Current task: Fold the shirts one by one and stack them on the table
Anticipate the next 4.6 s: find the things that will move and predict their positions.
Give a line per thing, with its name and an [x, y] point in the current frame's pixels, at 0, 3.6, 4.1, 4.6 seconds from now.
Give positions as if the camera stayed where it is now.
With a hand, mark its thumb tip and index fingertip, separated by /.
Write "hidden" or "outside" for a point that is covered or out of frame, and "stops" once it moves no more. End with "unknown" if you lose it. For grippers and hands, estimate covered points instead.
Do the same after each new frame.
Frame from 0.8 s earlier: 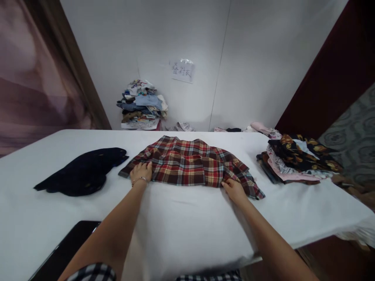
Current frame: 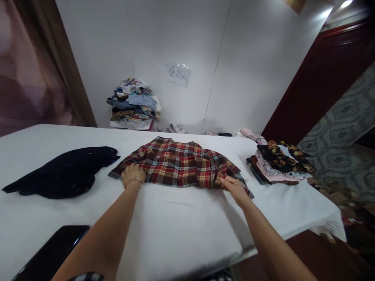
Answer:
red and brown plaid shirt: [179, 164] [191, 176] [189, 180] [191, 184]
right hand: [222, 176]/[223, 184] [277, 198]/[274, 202] [259, 192]/[258, 194] [256, 190]/[256, 194]

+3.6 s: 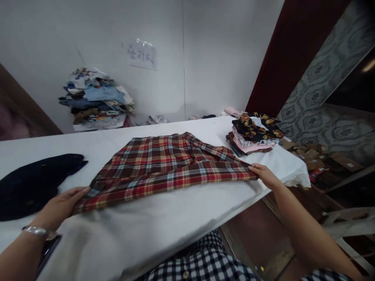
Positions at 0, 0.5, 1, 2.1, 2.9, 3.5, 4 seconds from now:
red and brown plaid shirt: [167, 165] [167, 170] [172, 173] [165, 172] [161, 173] [162, 170] [164, 172]
right hand: [247, 169]/[247, 172] [233, 166]/[233, 169] [233, 166]/[233, 168] [230, 163]/[230, 162] [193, 134]/[194, 139] [178, 199]/[175, 196] [218, 187]/[210, 180]

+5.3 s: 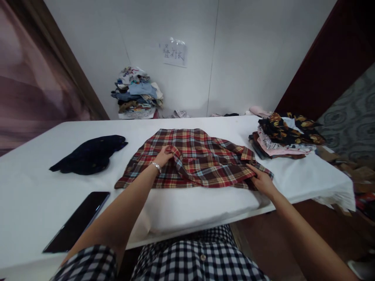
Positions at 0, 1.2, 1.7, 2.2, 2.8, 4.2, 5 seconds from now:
left hand: [176, 155]/[173, 148] [185, 142]/[182, 142] [153, 157]/[146, 160] [148, 161]/[142, 162] [211, 160]/[207, 155] [184, 167]/[181, 157] [169, 166]/[167, 158]
right hand: [250, 175]/[246, 164] [249, 175]/[242, 169] [247, 177]/[240, 169] [257, 182]/[250, 174] [259, 184]/[252, 177] [232, 175]/[231, 163] [257, 162]/[256, 166]

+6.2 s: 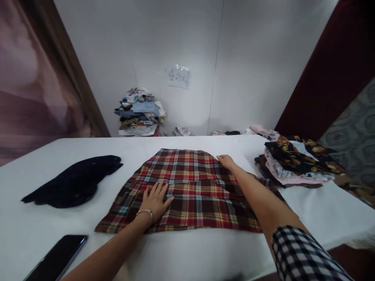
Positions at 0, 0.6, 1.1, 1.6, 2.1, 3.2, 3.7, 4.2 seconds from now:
red and brown plaid shirt: [189, 190] [186, 193] [192, 193] [189, 189] [190, 188] [188, 190] [192, 199] [187, 200]
right hand: [217, 156]/[217, 161] [197, 159]/[195, 159] [201, 157]/[201, 159] [219, 135]/[219, 138] [226, 136]/[228, 139] [235, 141]/[239, 133] [254, 204]/[257, 194] [239, 224]/[236, 211]

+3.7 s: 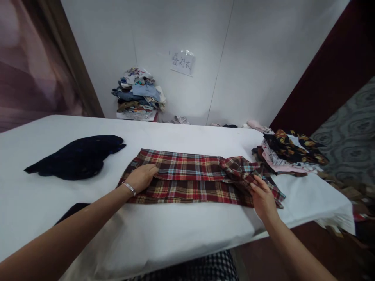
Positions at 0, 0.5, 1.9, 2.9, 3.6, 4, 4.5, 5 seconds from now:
left hand: [153, 173]/[156, 177] [178, 176]/[177, 178] [232, 225]/[234, 196] [223, 214]/[224, 206] [225, 222]/[221, 213] [181, 173]/[180, 168] [170, 152]/[169, 153] [167, 151]/[166, 150]
right hand: [252, 183]/[254, 176] [238, 198]/[237, 187] [253, 166]/[248, 165] [257, 174]/[248, 172] [255, 174]/[248, 172] [252, 171]/[250, 173] [245, 162]/[246, 164] [246, 157]/[246, 160]

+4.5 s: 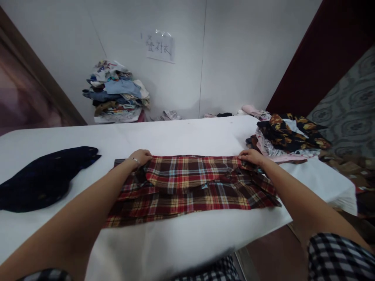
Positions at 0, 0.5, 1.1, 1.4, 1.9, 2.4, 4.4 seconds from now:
red and brown plaid shirt: [189, 186] [186, 187] [184, 186] [184, 185] [180, 185] [176, 183] [211, 190]
left hand: [152, 158]/[151, 160] [140, 161]/[142, 158] [140, 160]/[133, 158] unknown
right hand: [237, 157]/[239, 159] [238, 152]/[240, 155] [235, 154]/[235, 157] [234, 156]/[236, 158] [229, 169]/[227, 160] [236, 188]/[235, 177] [194, 192]/[191, 180]

